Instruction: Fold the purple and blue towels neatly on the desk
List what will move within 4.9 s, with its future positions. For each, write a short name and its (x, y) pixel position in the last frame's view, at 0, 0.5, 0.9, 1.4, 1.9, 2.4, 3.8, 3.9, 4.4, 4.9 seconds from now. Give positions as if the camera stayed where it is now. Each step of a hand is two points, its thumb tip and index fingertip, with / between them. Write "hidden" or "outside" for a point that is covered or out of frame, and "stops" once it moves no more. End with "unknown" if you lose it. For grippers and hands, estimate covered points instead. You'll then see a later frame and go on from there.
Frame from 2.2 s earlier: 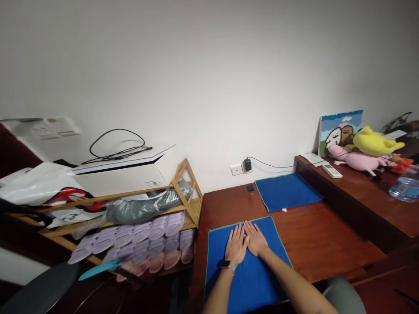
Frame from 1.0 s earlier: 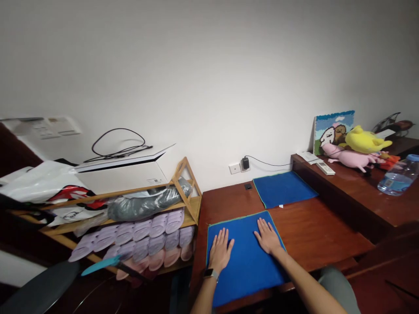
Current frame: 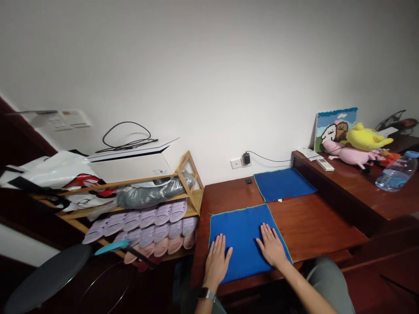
blue square towel with green trim: (246, 241) (246, 241) (246, 241) (246, 241) (246, 241) (246, 241) (246, 241) (246, 241) (250, 235) (296, 232)
left hand: (231, 248)/(226, 233) (228, 248)/(223, 235) (237, 229)/(233, 219) (223, 223)/(218, 215) (232, 221)/(228, 213) (242, 230)/(239, 217) (223, 272)/(223, 256) (221, 282)/(222, 266) unknown
right hand: (255, 238)/(259, 224) (261, 239)/(265, 226) (251, 222)/(255, 212) (258, 215)/(260, 206) (249, 216)/(251, 207) (244, 229)/(244, 217) (273, 255)/(269, 243) (281, 265)/(275, 254) (302, 249)/(293, 246) (345, 192)/(338, 188)

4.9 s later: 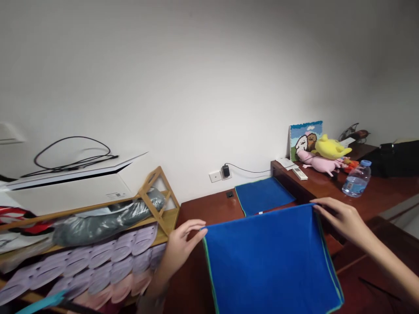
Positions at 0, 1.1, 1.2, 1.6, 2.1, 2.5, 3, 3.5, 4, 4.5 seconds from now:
blue square towel with green trim: (267, 263) (262, 193) (262, 195) (262, 195) (262, 201) (262, 199) (277, 242) (285, 259) (288, 261) (304, 272)
left hand: (205, 229)/(202, 225) (244, 214)/(247, 214) (245, 215)/(248, 212) (243, 213)/(248, 212) (249, 223)/(251, 216) (258, 217)/(260, 217) (265, 257)/(269, 256) (205, 261)/(206, 255) stops

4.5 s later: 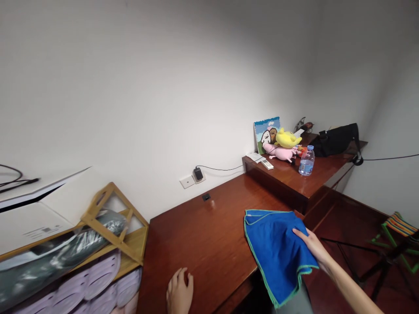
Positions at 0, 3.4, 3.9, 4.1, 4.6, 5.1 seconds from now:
long blue towel: hidden hidden hidden hidden (283, 244) (175, 219)
left hand: (187, 275)/(186, 269) (188, 274)/(187, 268) (188, 274)/(187, 269) (189, 274)/(188, 268) (177, 284)/(178, 274) (174, 295)/(176, 280)

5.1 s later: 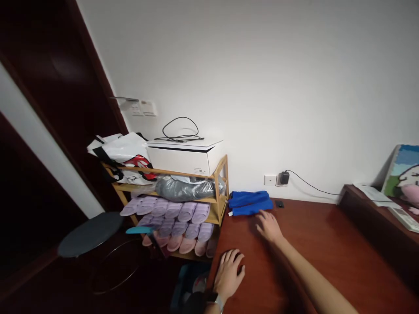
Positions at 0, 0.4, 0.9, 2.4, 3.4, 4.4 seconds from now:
long blue towel: (251, 202) (251, 202) (246, 206) (307, 289) (294, 289) (294, 289)
left hand: (240, 267)/(244, 256) (239, 267)/(244, 255) (239, 267)/(243, 254) (257, 307)/(260, 291) (233, 255)/(232, 244) (235, 242)/(234, 230)
right hand: (258, 225)/(255, 215) (256, 219)/(251, 214) (255, 190)/(251, 186) (396, 293)/(389, 287) (314, 275)/(311, 260) (277, 250)/(277, 238)

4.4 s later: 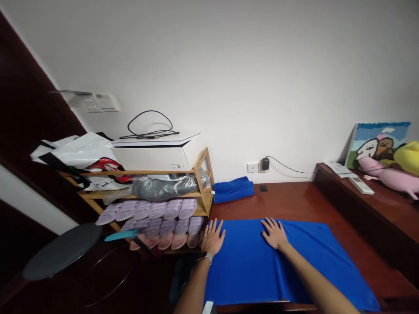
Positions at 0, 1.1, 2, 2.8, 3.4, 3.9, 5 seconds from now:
left hand: (224, 230)/(222, 220) (224, 227)/(221, 219) (225, 227)/(223, 217) (224, 225)/(222, 216) (227, 223)/(225, 214) (252, 245)/(252, 234) (224, 230)/(222, 220)
right hand: (262, 230)/(261, 220) (310, 226)/(310, 217) (237, 229)/(237, 219) (313, 222)/(317, 214) (304, 218)/(308, 211) (265, 248)/(265, 234) (255, 232)/(254, 221)

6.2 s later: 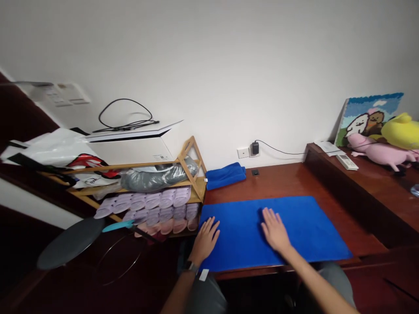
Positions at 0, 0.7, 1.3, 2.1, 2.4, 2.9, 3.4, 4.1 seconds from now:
left hand: (218, 230)/(220, 219) (215, 247)/(215, 232) (216, 218)/(215, 209) (215, 212)/(214, 203) stops
right hand: (262, 222)/(263, 209) (312, 231)/(314, 219) (251, 213)/(251, 203) (300, 200)/(303, 192) (300, 200)/(304, 192) (231, 213)/(231, 202) (297, 202)/(300, 194) (294, 199)/(298, 193)

